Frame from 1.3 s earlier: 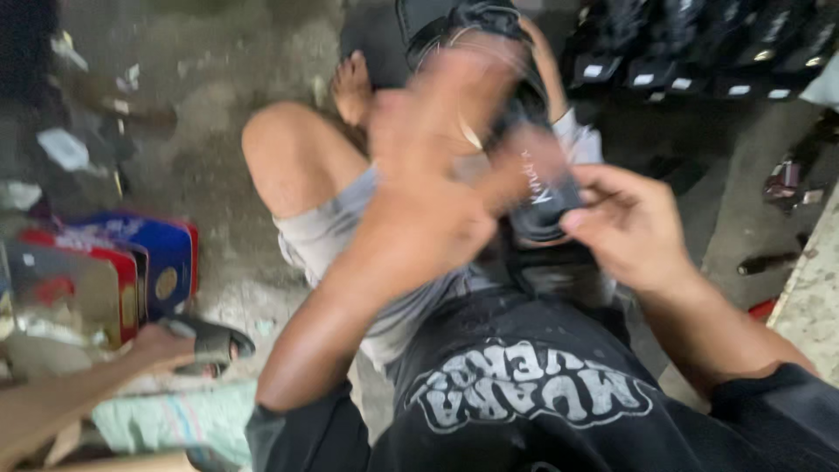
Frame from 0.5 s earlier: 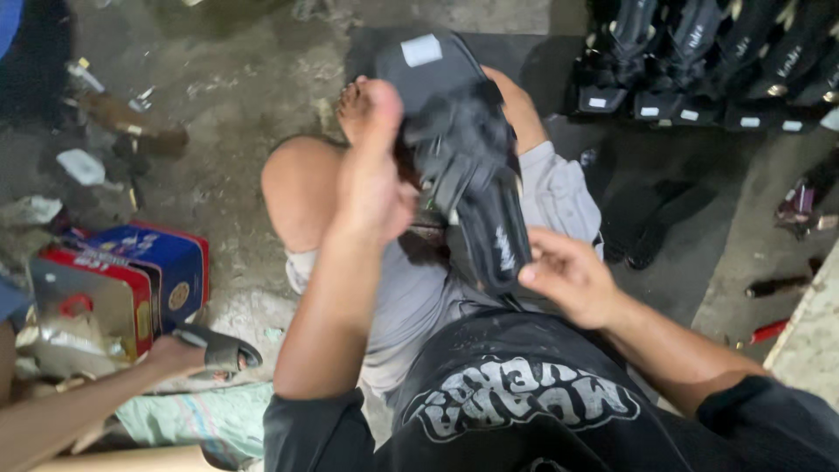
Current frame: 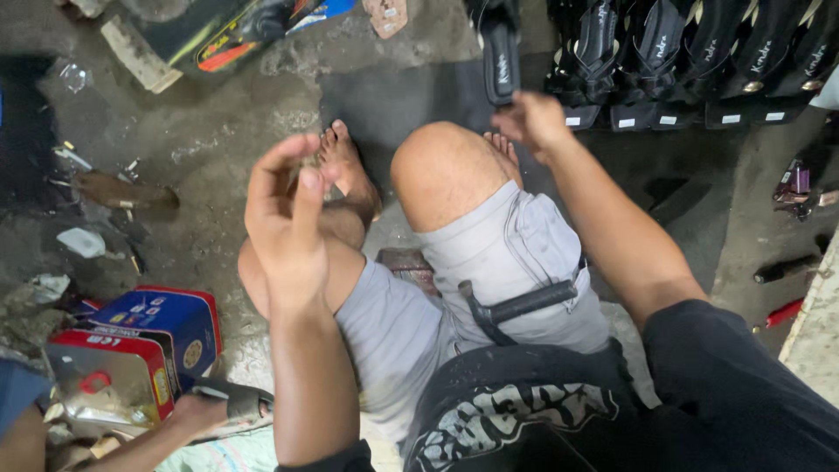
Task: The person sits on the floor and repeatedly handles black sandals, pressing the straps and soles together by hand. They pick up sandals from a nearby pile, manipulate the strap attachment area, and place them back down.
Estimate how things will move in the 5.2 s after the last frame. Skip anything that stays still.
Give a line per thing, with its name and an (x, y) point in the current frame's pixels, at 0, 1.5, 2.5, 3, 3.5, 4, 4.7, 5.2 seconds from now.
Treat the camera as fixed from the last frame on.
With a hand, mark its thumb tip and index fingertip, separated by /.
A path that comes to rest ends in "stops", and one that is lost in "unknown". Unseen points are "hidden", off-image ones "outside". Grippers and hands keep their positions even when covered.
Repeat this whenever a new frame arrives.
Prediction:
black strappy sandal with white sticker: (497, 39) (574, 85) stops
stack of black rubber soles: (675, 203) (675, 203) (675, 203) (661, 211) (683, 215) (671, 211) (570, 176) (590, 204)
left hand: (314, 173)/(300, 144) (326, 153)/(307, 120) (312, 150)/(293, 124) (85, 217)/(113, 210) (112, 221)/(140, 215) (122, 210)/(145, 207) (134, 215)/(151, 213) (155, 222)/(137, 213)

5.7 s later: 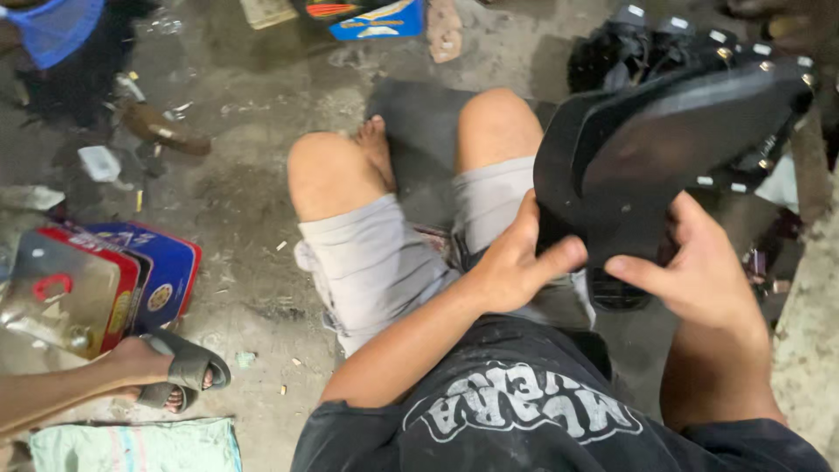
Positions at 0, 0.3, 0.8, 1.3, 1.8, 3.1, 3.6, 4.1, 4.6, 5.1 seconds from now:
stack of black rubber soles: (636, 170) (554, 186) (495, 171) (524, 187) (392, 203) (365, 223) (475, 249) (417, 225) (416, 248) (424, 194)
black-handled hammer: hidden hidden hidden hidden hidden (549, 278) (547, 287) (546, 295) stops
left hand: (582, 254)/(561, 183) (531, 237)/(546, 241) (491, 235)/(484, 211) (411, 244)/(404, 258) (405, 234)/(400, 199) (373, 238)/(385, 209) (463, 271)/(465, 224) (407, 234)/(409, 198) (414, 271)/(385, 197) (395, 239)/(365, 199)
right hand: (618, 267)/(630, 198) (567, 255)/(565, 200) (514, 267)/(535, 175) (554, 284)/(541, 206) (453, 279)/(451, 209) (553, 316)/(550, 300) (557, 268)/(544, 236) (517, 268)/(511, 247) (499, 303)/(498, 195) (489, 227)/(477, 120)

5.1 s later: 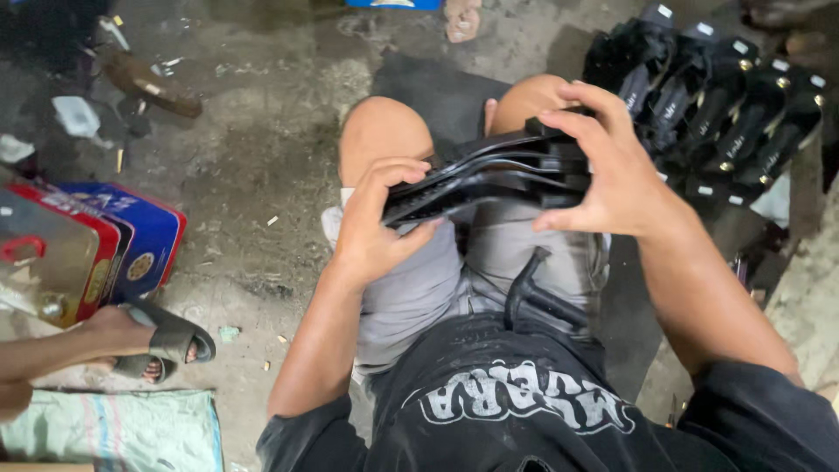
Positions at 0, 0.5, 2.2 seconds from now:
stack of black rubber soles: (485, 177) (484, 178) outside
left hand: (432, 222)/(414, 175) (424, 229)/(438, 174) outside
right hand: (530, 222)/(543, 111) (524, 227)/(514, 158) outside

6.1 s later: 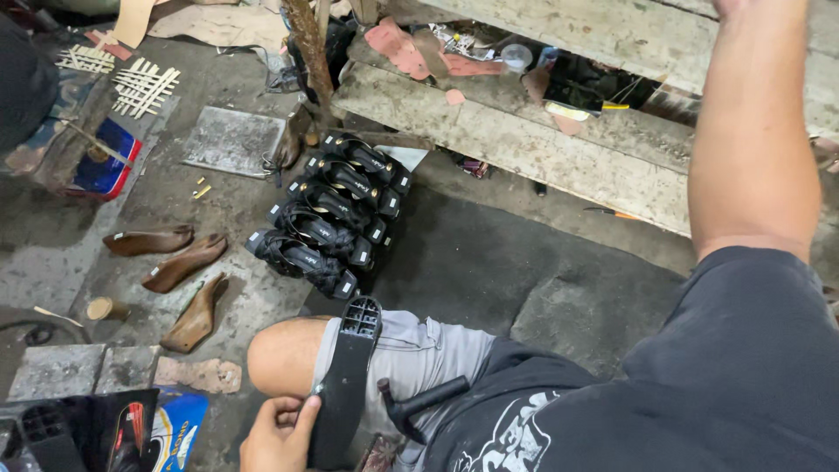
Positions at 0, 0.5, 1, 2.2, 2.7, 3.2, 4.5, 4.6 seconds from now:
single black rubber sole: (343, 383) (315, 368) (315, 368) (315, 368) (315, 368) (315, 368) (362, 394) (374, 410)
black sandal upper with tan underside: hidden hidden (501, 250) hidden hidden hidden outside outside
left hand: (314, 405)/(296, 408) (271, 421)/(244, 417) (353, 367)/(396, 321) (149, 402)/(108, 409) (145, 413)/(111, 421) (29, 466)/outside outside outside

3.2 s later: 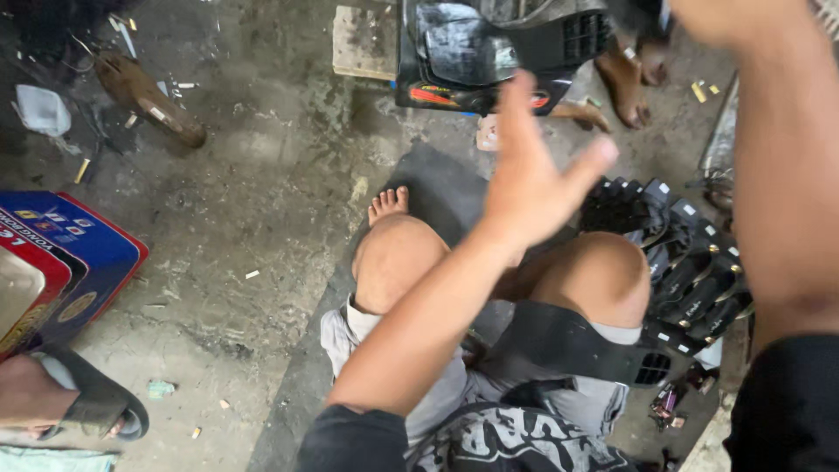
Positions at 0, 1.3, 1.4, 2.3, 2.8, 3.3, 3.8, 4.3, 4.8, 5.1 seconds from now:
single black rubber sole: (577, 345) (606, 468) (568, 457) (542, 462) (524, 467) (530, 406) (559, 395) (569, 397) (568, 412) (563, 431)
black sandal upper with tan underside: hidden (530, 427) (523, 432) (522, 458) outside (558, 383) (554, 368) (555, 377) (576, 380) (574, 420)
left hand: (607, 148)/(521, 70) (520, 408)/(513, 342) (510, 413)/(513, 349) outside/(536, 411) outside/(537, 418) (463, 418)/(444, 360) (540, 460)/(493, 351) (544, 458)/(512, 358) (553, 417)/(549, 355) (551, 444)/(555, 410)

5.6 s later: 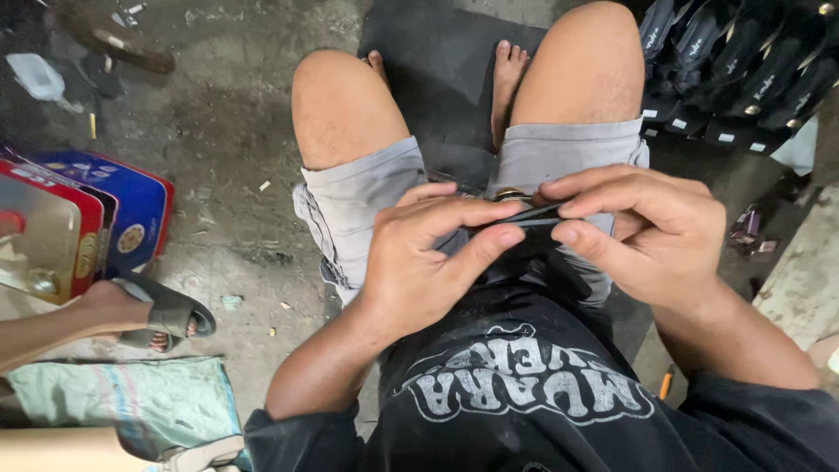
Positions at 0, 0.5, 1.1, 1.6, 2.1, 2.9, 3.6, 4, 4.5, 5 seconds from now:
single black rubber sole: (531, 236) (486, 180) (499, 172) (514, 171) (533, 163) (557, 154) (641, 225) (580, 220) (522, 219) (534, 195)
black sandal upper with tan underside: (527, 212) (504, 156) (505, 184) (517, 183) (537, 174) (559, 163) (632, 254) (570, 247) (522, 232) (531, 220)
left hand: (513, 237)/(509, 208) (417, 155)/(413, 145) (536, 194)/(547, 153) (548, 190)/(555, 167) (550, 185)/(553, 168) (548, 169)/(546, 153) (589, 312)/(576, 255) (541, 308)/(508, 259) (524, 249)/(500, 206) (517, 255)/(514, 232)
right hand: (565, 222)/(581, 197) (594, 222)/(612, 146) (557, 191)/(569, 161) (564, 189)/(577, 161) (587, 194)/(596, 160) (624, 178)/(612, 142) (624, 331)/(630, 258) (567, 313)/(547, 255) (538, 224)/(541, 193) (533, 251)/(539, 233)

